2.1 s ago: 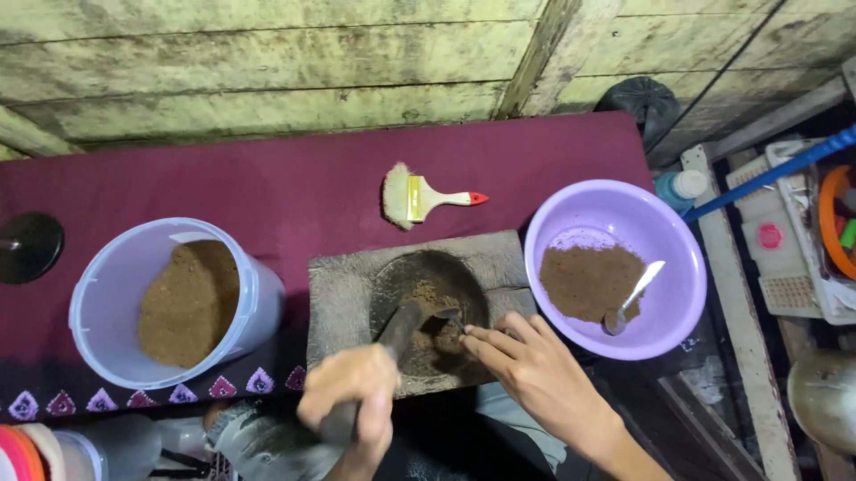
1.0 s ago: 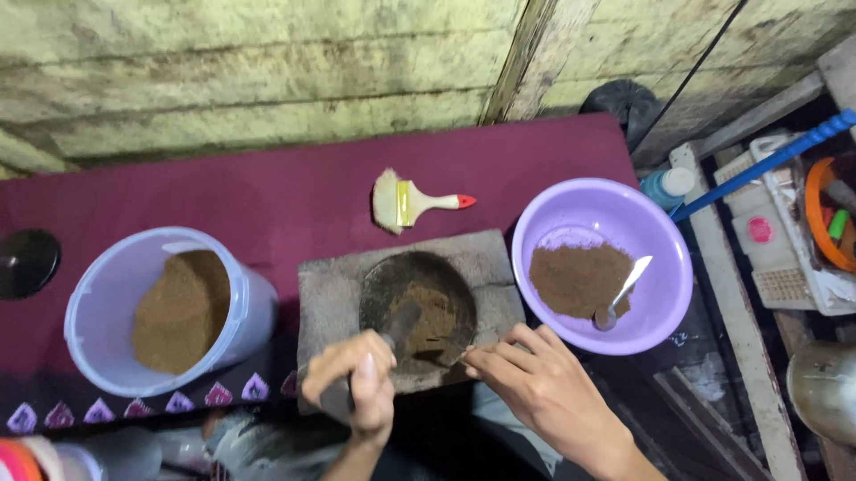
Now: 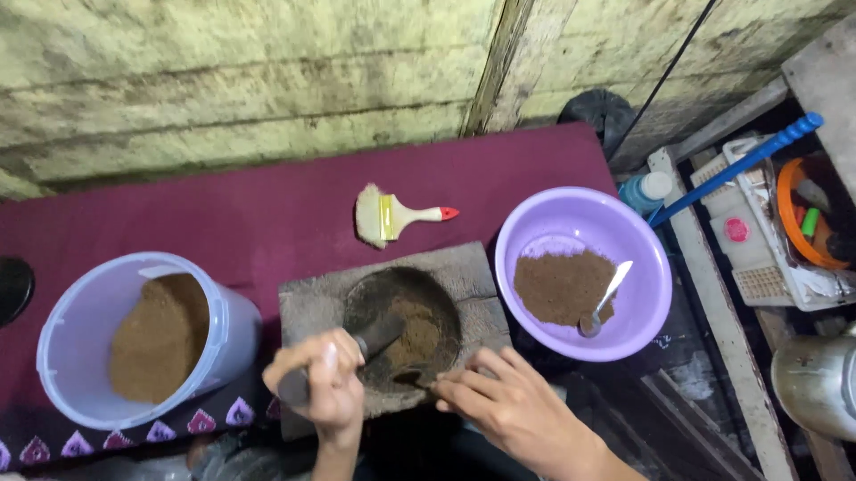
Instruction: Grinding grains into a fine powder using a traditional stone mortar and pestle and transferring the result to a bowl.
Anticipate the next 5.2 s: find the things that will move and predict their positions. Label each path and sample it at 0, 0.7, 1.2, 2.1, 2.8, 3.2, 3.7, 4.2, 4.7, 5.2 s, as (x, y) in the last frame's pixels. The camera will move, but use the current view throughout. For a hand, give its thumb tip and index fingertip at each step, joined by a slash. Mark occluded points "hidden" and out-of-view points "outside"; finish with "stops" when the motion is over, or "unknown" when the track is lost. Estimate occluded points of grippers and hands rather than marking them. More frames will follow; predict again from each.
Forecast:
dark pestle: (346, 354) (345, 390) (342, 385) (347, 385) (327, 378) (309, 374) (319, 354) (323, 341) (338, 347) (345, 355)
dark metal spoon: (421, 383) (429, 334) (436, 346) (430, 362) (446, 329) (444, 325) (434, 313) (443, 315) (457, 327) (464, 330)
rectangular stone mortar: (395, 335) (395, 335) (395, 335) (395, 335) (395, 335) (395, 335) (396, 326) (398, 321) (413, 329) (409, 329)
left hand: (332, 359)/(335, 391) (327, 417)/(335, 443) (332, 407)/(332, 436) (335, 401)/(340, 430) (297, 365)/(310, 402) (219, 465)/(285, 340) (228, 324)/(259, 280) (198, 293)/(261, 246) (256, 340)/(298, 277) (202, 400)/(227, 311)
right hand: (439, 401)/(440, 385) (440, 351)/(438, 335) (445, 352)/(439, 341) (438, 374)/(436, 361) (448, 322)/(455, 302) (501, 287)/(494, 248) (516, 261)/(482, 233) (523, 275)/(485, 242) (541, 285)/(506, 256) (478, 352)/(511, 273)

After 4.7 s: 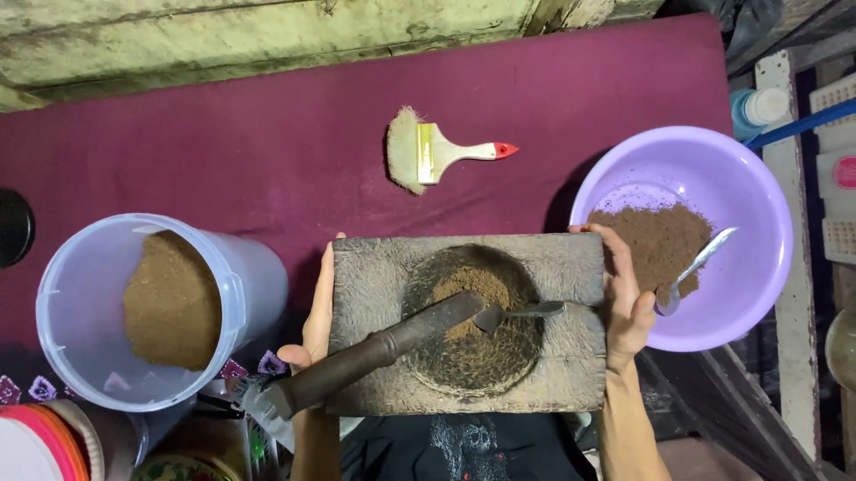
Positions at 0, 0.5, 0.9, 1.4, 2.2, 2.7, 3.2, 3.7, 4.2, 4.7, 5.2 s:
purple plastic bowl: (681, 238) (681, 238) (681, 238) (681, 238) (685, 233) (717, 208) (688, 116) (673, 106) stops
left hand: (280, 357)/(324, 245) (219, 456)/(240, 306) (414, 458)/(332, 471) (742, 454)/(731, 371) (643, 347)/(618, 331) (664, 317)/(651, 309) (637, 228)/(638, 243) (622, 205)/(623, 211) (612, 227)/(606, 225) (643, 285)/(633, 270) outside/(659, 402)
right hand: (650, 296)/(592, 230) (555, 377)/(614, 281) (529, 374)/(574, 301) (778, 351)/(814, 336) (726, 324)/(704, 304) (753, 310)/(738, 286) (741, 206)/(717, 196) (719, 196)/(698, 185) (718, 231)/(689, 224) (712, 284)/(680, 273) (723, 364)/(686, 342)

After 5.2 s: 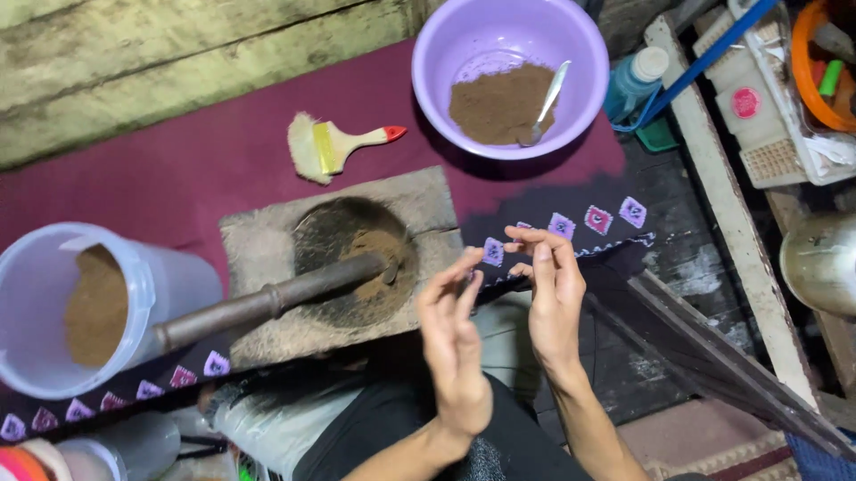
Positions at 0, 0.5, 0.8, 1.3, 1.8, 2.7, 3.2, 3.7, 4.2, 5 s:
dark pestle: (273, 299) (273, 299) (273, 299) (285, 310) (309, 298) (372, 258) (359, 235) (369, 219) (339, 222) (365, 240)
dark metal spoon: (404, 254) (404, 254) (404, 254) (404, 257) (442, 255) (501, 250) (499, 244) (492, 247) (475, 237) (501, 216)
rectangular stone mortar: (345, 266) (345, 266) (345, 266) (348, 270) (384, 262) (450, 245) (440, 228) stops
left hand: (463, 327)/(460, 270) (159, 458)/(170, 393) (67, 422)/(131, 354) (208, 240)/(218, 196) (262, 212)/(287, 173) (309, 197)/(339, 161) (321, 275)/(315, 207) (367, 213)/(370, 218) (290, 224)/(336, 268) (367, 246)/(370, 275)
right hand: (543, 246)/(522, 239) (450, 257)/(443, 221) (446, 237)/(460, 186) (442, 196)/(439, 152) (493, 208)/(476, 159) (576, 207)/(559, 159) (501, 245)/(520, 217) (495, 243)/(496, 233) (483, 252)/(468, 228) (522, 218)/(514, 204)

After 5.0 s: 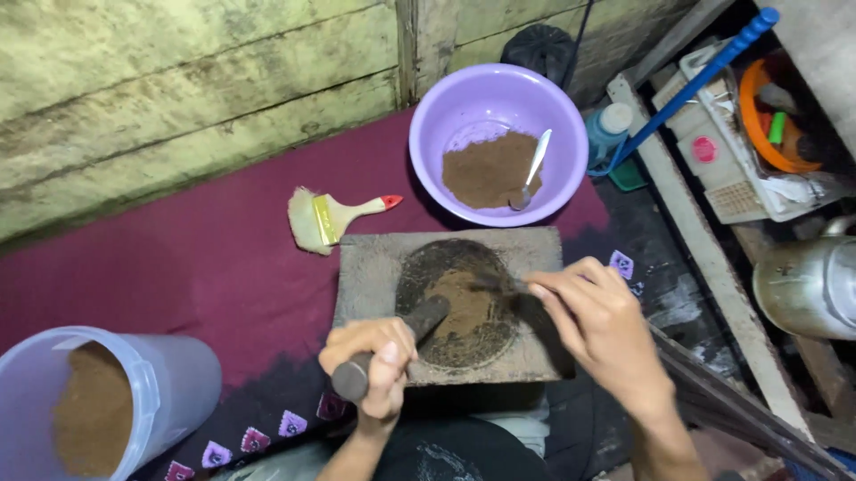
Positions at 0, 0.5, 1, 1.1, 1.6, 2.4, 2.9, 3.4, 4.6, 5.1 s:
dark pestle: (393, 342) (405, 326) (403, 334) (391, 338) (384, 324) (389, 334) (382, 340) (376, 327) (387, 280) (394, 313)
dark metal spoon: (506, 285) (482, 353) (510, 276) (476, 296) (469, 327) (482, 293) (476, 294) (473, 290) (485, 253) (472, 337)
left hand: (399, 353)/(399, 377) (400, 319)/(407, 355) (410, 346)/(415, 359) (395, 349)/(399, 372) (392, 322)/(388, 350) (376, 327)/(378, 368) (372, 325)/(377, 368) (370, 318)/(368, 360) (394, 270)/(387, 310) (398, 311)/(402, 338)
right hand: (533, 297)/(524, 283) (513, 382)/(494, 364) (531, 288)/(525, 276) (500, 310)/(490, 297) (507, 346)/(484, 335) (498, 300)/(490, 296) (495, 296)/(488, 292) (493, 295)/(486, 291) (503, 269)/(497, 258) (510, 359)/(493, 347)

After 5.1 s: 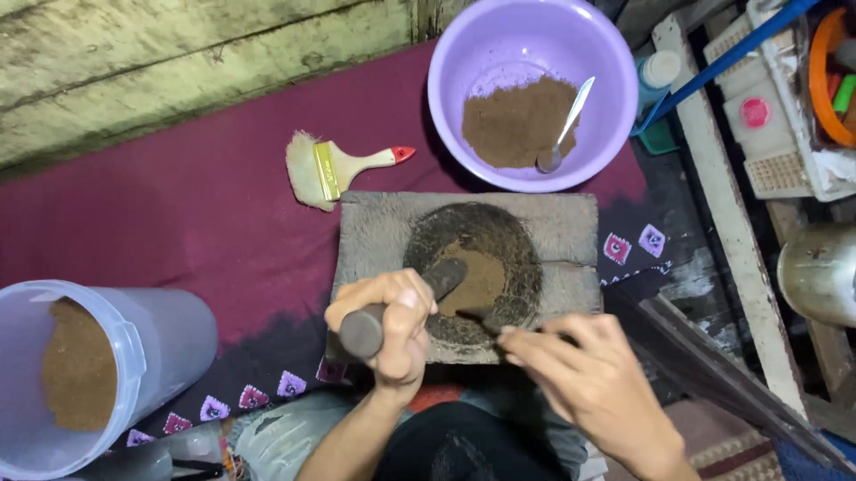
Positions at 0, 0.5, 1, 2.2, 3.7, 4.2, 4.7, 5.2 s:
dark pestle: (407, 301) (415, 325) (448, 290) (444, 278) (448, 289) (449, 283) (421, 273) (430, 276)
dark metal spoon: (490, 322) (492, 265) (498, 263) (494, 243) (498, 259) (496, 249) (493, 258) (499, 256)
left hand: (412, 302)/(415, 329) (420, 332)/(415, 363) (481, 290)/(442, 325) (464, 285)/(452, 293) (464, 296)/(455, 290) (454, 301)/(455, 292) (419, 257)/(428, 270) (432, 264)/(435, 269)
right hand: (531, 349)/(513, 336) (520, 284)/(514, 272) (515, 274)/(515, 268) (503, 250)/(503, 248) (505, 245)/(512, 247) (504, 253)/(522, 258) (506, 252)/(513, 251) (507, 238)/(514, 244)

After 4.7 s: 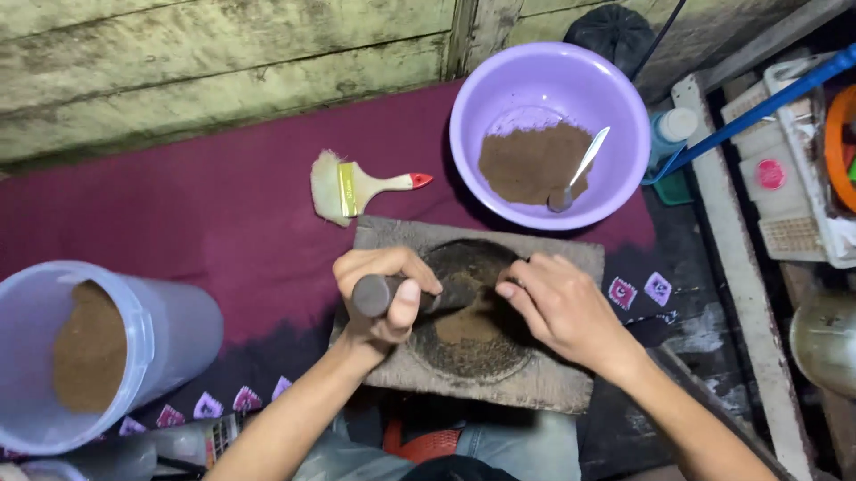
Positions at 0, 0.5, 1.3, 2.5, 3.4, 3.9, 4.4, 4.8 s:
dark pestle: (417, 294) (426, 298) (437, 292) (444, 277) (431, 261) (425, 263) (412, 272) (424, 270)
dark metal spoon: (490, 289) (495, 287) (491, 271) hidden hidden hidden (500, 271) (499, 268)
left hand: (416, 279)/(425, 293) (428, 286)/(431, 292) (463, 287)/(440, 287) (472, 267)/(445, 275) (474, 243)/(450, 267) (452, 241)/(443, 262) (434, 250)/(414, 295) (440, 264)/(423, 304)
right hand: (503, 285)/(510, 284) (504, 271)/(511, 277) (491, 277)/(508, 280) (478, 261)/(498, 266) (480, 259)/(501, 270) (484, 251)/(502, 264) (504, 267)/(506, 274) (512, 276)/(505, 273)

